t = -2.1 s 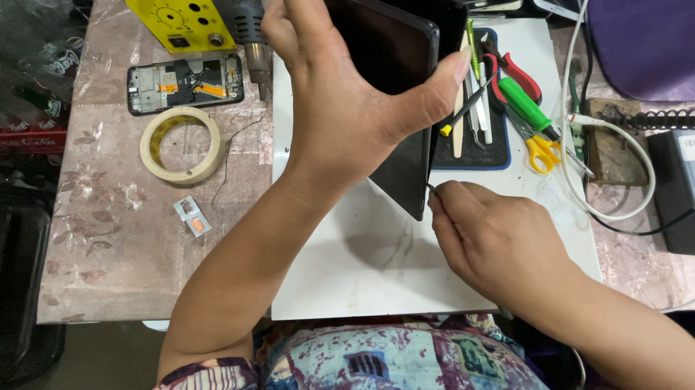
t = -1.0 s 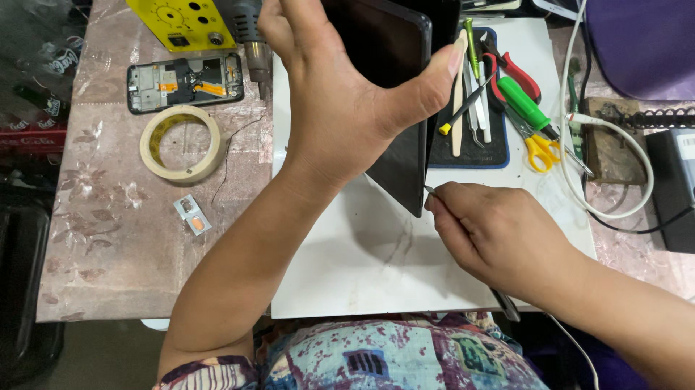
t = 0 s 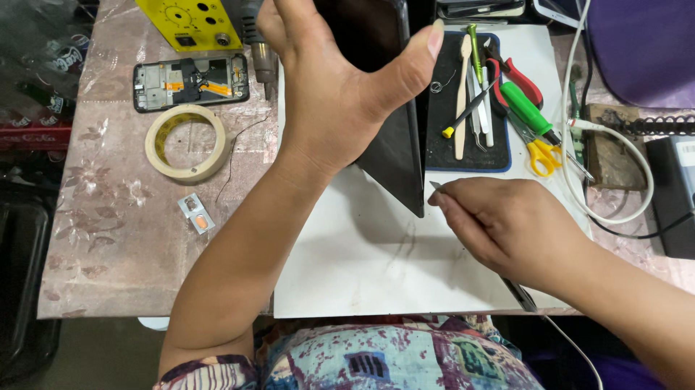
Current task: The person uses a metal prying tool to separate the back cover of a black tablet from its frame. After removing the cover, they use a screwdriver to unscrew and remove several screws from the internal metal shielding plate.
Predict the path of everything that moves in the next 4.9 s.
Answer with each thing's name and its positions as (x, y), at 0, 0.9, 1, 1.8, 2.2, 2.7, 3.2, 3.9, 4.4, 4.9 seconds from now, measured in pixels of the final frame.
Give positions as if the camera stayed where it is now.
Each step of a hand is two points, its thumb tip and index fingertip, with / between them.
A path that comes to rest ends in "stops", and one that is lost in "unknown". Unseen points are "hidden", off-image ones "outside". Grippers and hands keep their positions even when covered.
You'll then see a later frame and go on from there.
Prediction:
black tablet body: (375, 97) (378, 99) (379, 99) (389, 96) (375, 102) (375, 101) (379, 102) (377, 100) (386, 100) (385, 103)
black tablet back cover: (421, 103) (418, 102) (420, 102) (439, 107) (420, 104) (411, 100) (418, 100) (416, 99) (425, 101) (427, 100)
metal prying tool: (483, 246) (473, 246) (470, 250) (485, 252) (492, 253) (482, 250) (465, 245) (482, 267) stops
left hand: (435, 51)/outside (429, 44)/outside (430, 44)/outside (450, 66)/outside (431, 42)/outside (419, 35)/outside (426, 41)/outside (423, 39)/outside (438, 47)/outside (427, 32)/outside
right hand: (442, 207)/(442, 204) (436, 212)/(449, 216) (437, 211)/(450, 215) (458, 221)/(461, 213) (447, 216)/(452, 213) (442, 219)/(443, 215) (438, 218)/(446, 214) (436, 221)/(431, 227) (431, 221)/(446, 231) (457, 223)/(460, 218)

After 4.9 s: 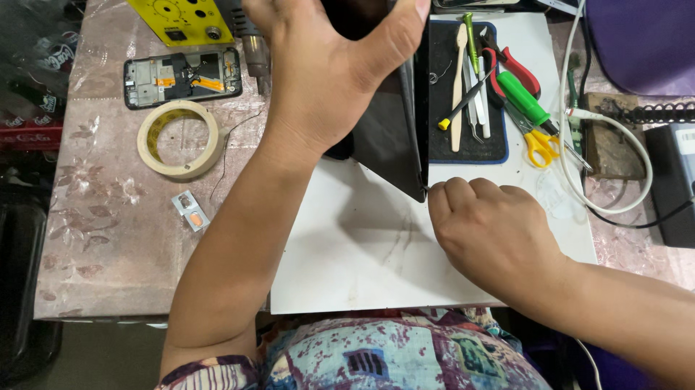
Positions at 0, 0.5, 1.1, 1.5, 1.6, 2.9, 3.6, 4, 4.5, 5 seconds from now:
black tablet body: (378, 95) (367, 97) (364, 93) (359, 94) (360, 95) (355, 91) (302, 126) (279, 177) (286, 234) (287, 256)
black tablet back cover: (421, 92) (404, 91) (401, 86) (392, 88) (394, 90) (395, 84) (313, 94) (287, 136) (297, 190) (295, 236)
metal prying tool: (478, 260) (479, 255) (467, 244) (469, 256) (472, 259) (459, 233) (510, 181) (522, 176) (535, 187) (535, 187)
left hand: (420, 20)/outside (393, 13)/outside (397, 7)/outside (381, 16)/outside (379, 17)/outside (373, 11)/outside (290, 77)/(225, 7) (248, 140)/(188, 69) (307, 254)/(209, 165) (325, 312)/(220, 237)
right hand: (455, 217)/(457, 213) (439, 220)/(446, 222) (434, 220)/(450, 224) (429, 215)/(429, 216) (434, 214)/(427, 216) (451, 212)/(448, 188) (470, 164)/(463, 150) (474, 173)/(477, 152) (375, 276)/(364, 177) (384, 278)/(356, 198)

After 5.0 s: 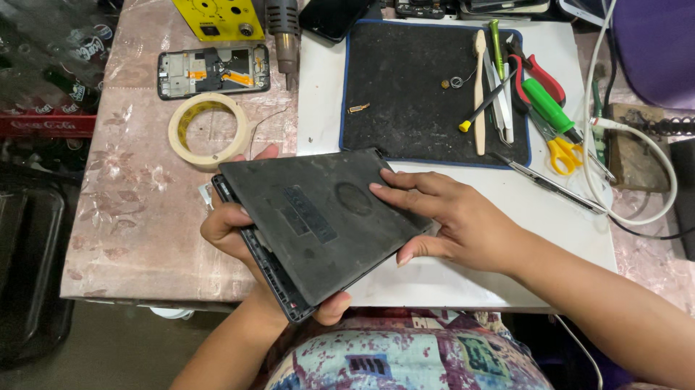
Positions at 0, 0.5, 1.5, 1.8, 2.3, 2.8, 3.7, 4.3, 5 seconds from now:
black tablet body: (317, 233) (318, 236) (242, 249) (208, 241) (237, 249) (282, 245) (373, 218) (392, 231) (384, 222)
black tablet back cover: (324, 217) (469, 76) (498, 43) (514, 10) (415, 66) (361, 82) stops
black screwdriver with yellow cap: (485, 103) (485, 103) (485, 103) (485, 103) (485, 103) (485, 103) (485, 103) (485, 103) (467, 113)
left hand: (351, 287)/(256, 212) (336, 300)/(249, 230) (159, 291)/(159, 233) (122, 296)/(129, 243) (160, 285)/(158, 222) (202, 274)/(208, 219) (313, 219)/(288, 165) (345, 239)/(312, 167) (353, 289)/(319, 176)
right hand: (402, 265)/(379, 189) (452, 157)/(460, 180) (551, 28)/outside outside (445, 98)/(479, 40) (384, 153)/(391, 100) (492, 251)/(482, 238) (537, 281)/(532, 268) (486, 131)/(455, 116)

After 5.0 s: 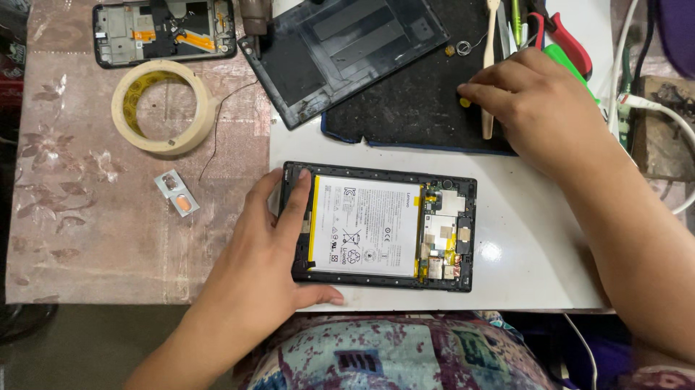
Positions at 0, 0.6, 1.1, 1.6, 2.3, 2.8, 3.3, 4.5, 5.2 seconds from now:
black tablet body: (377, 226) (373, 205) stops
black screwdriver with yellow cap: (483, 87) (512, 79) (490, 82) (529, 78) (507, 96) (517, 80) (509, 80) (484, 114) (497, 116)
left hand: (341, 295)/(298, 165) (364, 299)/(362, 169) (375, 291)/(410, 166) (358, 284)/(389, 161) (358, 286)/(389, 161) (359, 286)/(389, 159) (361, 287)/(390, 158) (360, 286)/(389, 159) (373, 252)/(381, 145)
right hand: (500, 105)/(464, 85) (521, 75)/(538, 48) (473, 114)/(508, 51) (505, 114)/(564, 54) (490, 134)/(539, 74) (501, 109)/(553, 59) (493, 111)/(534, 54) (517, 126)/(499, 114) (512, 132)/(501, 111)

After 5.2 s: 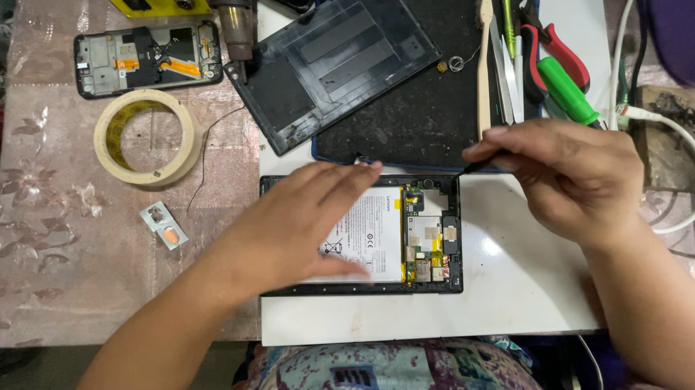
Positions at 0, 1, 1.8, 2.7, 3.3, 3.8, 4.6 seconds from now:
black screwdriver with yellow cap: (486, 159) (491, 159) (483, 154) (491, 146) (486, 147) (493, 139) (482, 148)
left hand: (365, 279)/(368, 167) (360, 201)/(375, 169) (376, 194)/(384, 171) (383, 196)/(381, 170) (387, 192)/(381, 167) (380, 188)/(381, 166) (438, 164)/(441, 155)
right hand: (504, 153)/(491, 133) (471, 162)/(483, 144) (494, 141)/(491, 128) (474, 157)/(496, 115) (493, 144)/(495, 114) (500, 147)/(497, 114) (487, 146)/(489, 118)

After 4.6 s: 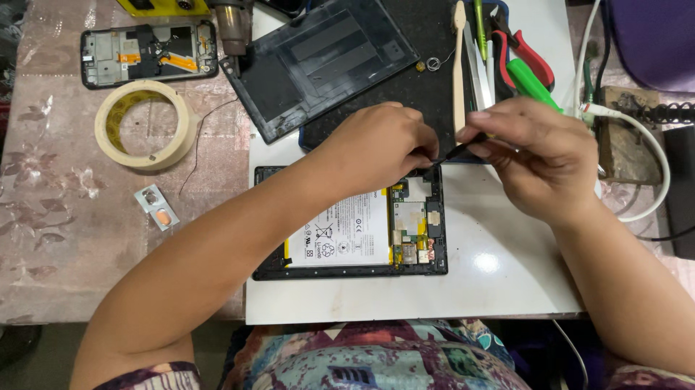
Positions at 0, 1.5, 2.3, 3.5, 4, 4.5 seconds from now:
black screwdriver with yellow cap: (465, 146) (485, 140) (484, 143) (478, 160) (475, 196) (467, 189)
left hand: (426, 165)/(430, 157) (292, 85)/(279, 76) (348, 176)/(345, 154) (373, 289)/(394, 170) stops
right hand: (469, 145)/(469, 116) (483, 137)/(502, 81) (488, 141)/(506, 95) (479, 160)/(486, 134) (503, 189)/(488, 182) (465, 217)/(470, 188)

